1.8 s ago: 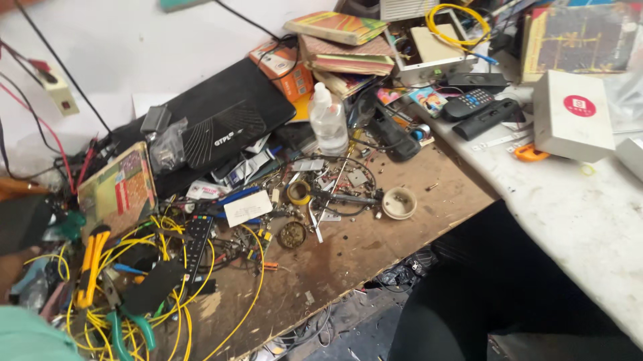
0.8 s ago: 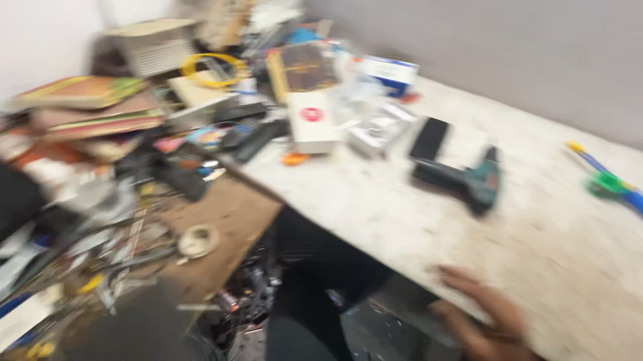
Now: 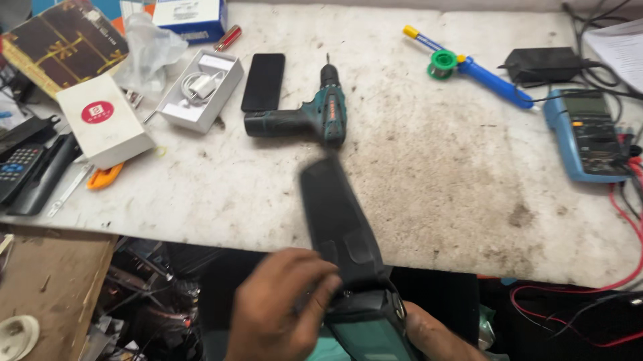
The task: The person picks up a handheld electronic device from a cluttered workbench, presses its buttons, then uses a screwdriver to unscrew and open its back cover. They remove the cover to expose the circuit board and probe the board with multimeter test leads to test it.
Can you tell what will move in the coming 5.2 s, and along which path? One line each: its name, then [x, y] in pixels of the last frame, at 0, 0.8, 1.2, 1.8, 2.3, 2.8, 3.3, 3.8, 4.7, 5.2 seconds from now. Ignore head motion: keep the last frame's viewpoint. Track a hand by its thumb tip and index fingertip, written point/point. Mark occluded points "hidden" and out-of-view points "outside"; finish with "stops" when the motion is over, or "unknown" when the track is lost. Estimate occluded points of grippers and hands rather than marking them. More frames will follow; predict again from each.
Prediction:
black carrying pouch with flap: [357, 291] [345, 339] [349, 334] [350, 324] [351, 318] [354, 319] [358, 317] [354, 319] [367, 303] [361, 325]
left hand: [317, 286]/[310, 276] [309, 335]/[302, 313] [329, 305]/[325, 297] [331, 300]/[316, 300] [337, 297]/[317, 308] [347, 299]/[326, 302] [343, 299]/[327, 297] [339, 304]/[328, 296] outside [351, 317]/[353, 297]
right hand: [417, 310]/[376, 305] [387, 313]/[351, 302] [390, 320]/[350, 291] [369, 327]/[350, 291] [370, 317]/[352, 284] [372, 315]/[355, 284] [374, 319]/[353, 287] [375, 320]/[355, 286] [394, 283]/[371, 250] [404, 333]/[359, 322]

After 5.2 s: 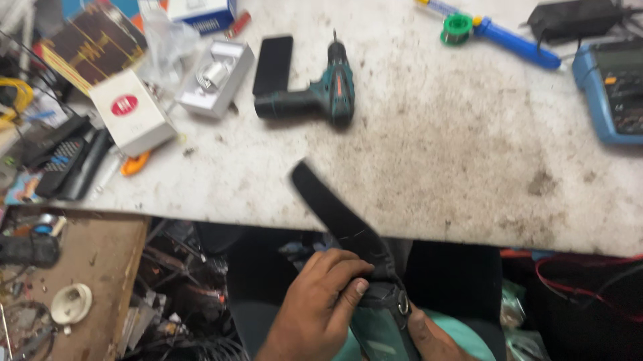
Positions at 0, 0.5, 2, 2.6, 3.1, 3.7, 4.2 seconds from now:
black carrying pouch with flap: [374, 296] [380, 297] [348, 303] [608, 284] [449, 267] [345, 277] [75, 231]
black handheld meter with yellow buttons: hidden [371, 306] [334, 288] [381, 159] [410, 160] stops
left hand: [360, 285]/[362, 267] [353, 324]/[353, 295] [311, 288]/[318, 254] [322, 148]/[332, 147] [386, 296]/[391, 263] [328, 322]/[318, 285] [111, 243]/[103, 236]
right hand: [420, 305]/[376, 295] [420, 323]/[395, 304] [395, 280]/[348, 262] [632, 271]/[595, 247] [497, 269]/[473, 251] [382, 257]/[373, 222] [391, 225]/[394, 163]

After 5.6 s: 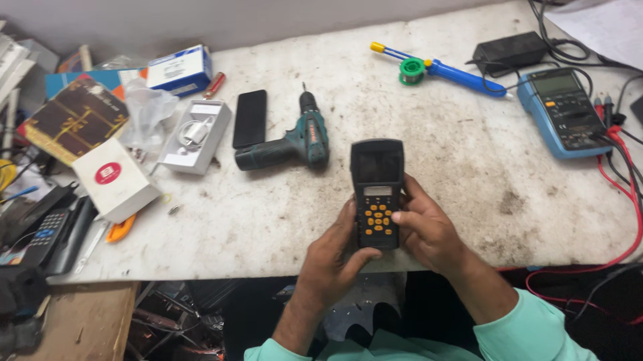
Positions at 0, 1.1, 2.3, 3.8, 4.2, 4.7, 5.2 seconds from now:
left hand: [379, 255]/[353, 196] [387, 271]/[361, 217] stops
right hand: [397, 217]/[384, 171] [380, 243]/[381, 176] stops

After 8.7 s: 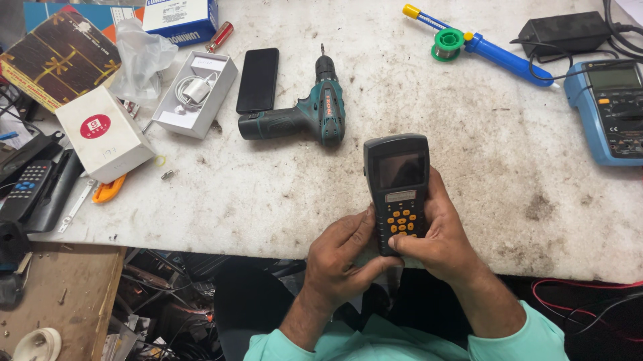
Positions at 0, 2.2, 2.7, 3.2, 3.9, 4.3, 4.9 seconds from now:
black handheld meter with yellow buttons: [399, 194] [396, 183] [403, 187] [404, 178] [404, 181] [393, 197] [397, 197]
yellow-handled screwdriver: hidden hidden hidden outside outside outside [334, 125]
left hand: [398, 267]/[378, 206] outside outside outside outside outside [334, 108]/[344, 44]
right hand: [395, 238]/[401, 170] [388, 228]/[397, 164] [404, 216]/[400, 163] [408, 205]/[406, 152] [405, 211]/[404, 156] [392, 222]/[389, 163] [356, 175]/[347, 164]

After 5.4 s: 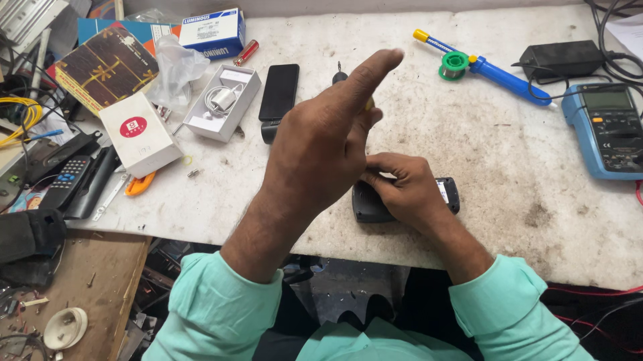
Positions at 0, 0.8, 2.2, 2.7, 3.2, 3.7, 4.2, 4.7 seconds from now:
yellow-handled screwdriver: [368, 108] [363, 110] [362, 103] [329, 134] [356, 172] [365, 161] [378, 153] hidden
left hand: [367, 107]/[384, 52] [374, 97]/[380, 60] [380, 99]/[377, 39] [355, 157]/[352, 144] [365, 191]/[362, 179] [383, 171]/[378, 121] [378, 158]/[387, 122] [378, 165]/[395, 123]
right hand: [362, 176]/[355, 164] [362, 174]/[356, 166] [360, 176]/[356, 165] [372, 170]/[358, 161] [368, 172]/[357, 162] [363, 208]/[358, 201] [366, 211]/[361, 203] [382, 176]/[361, 176]

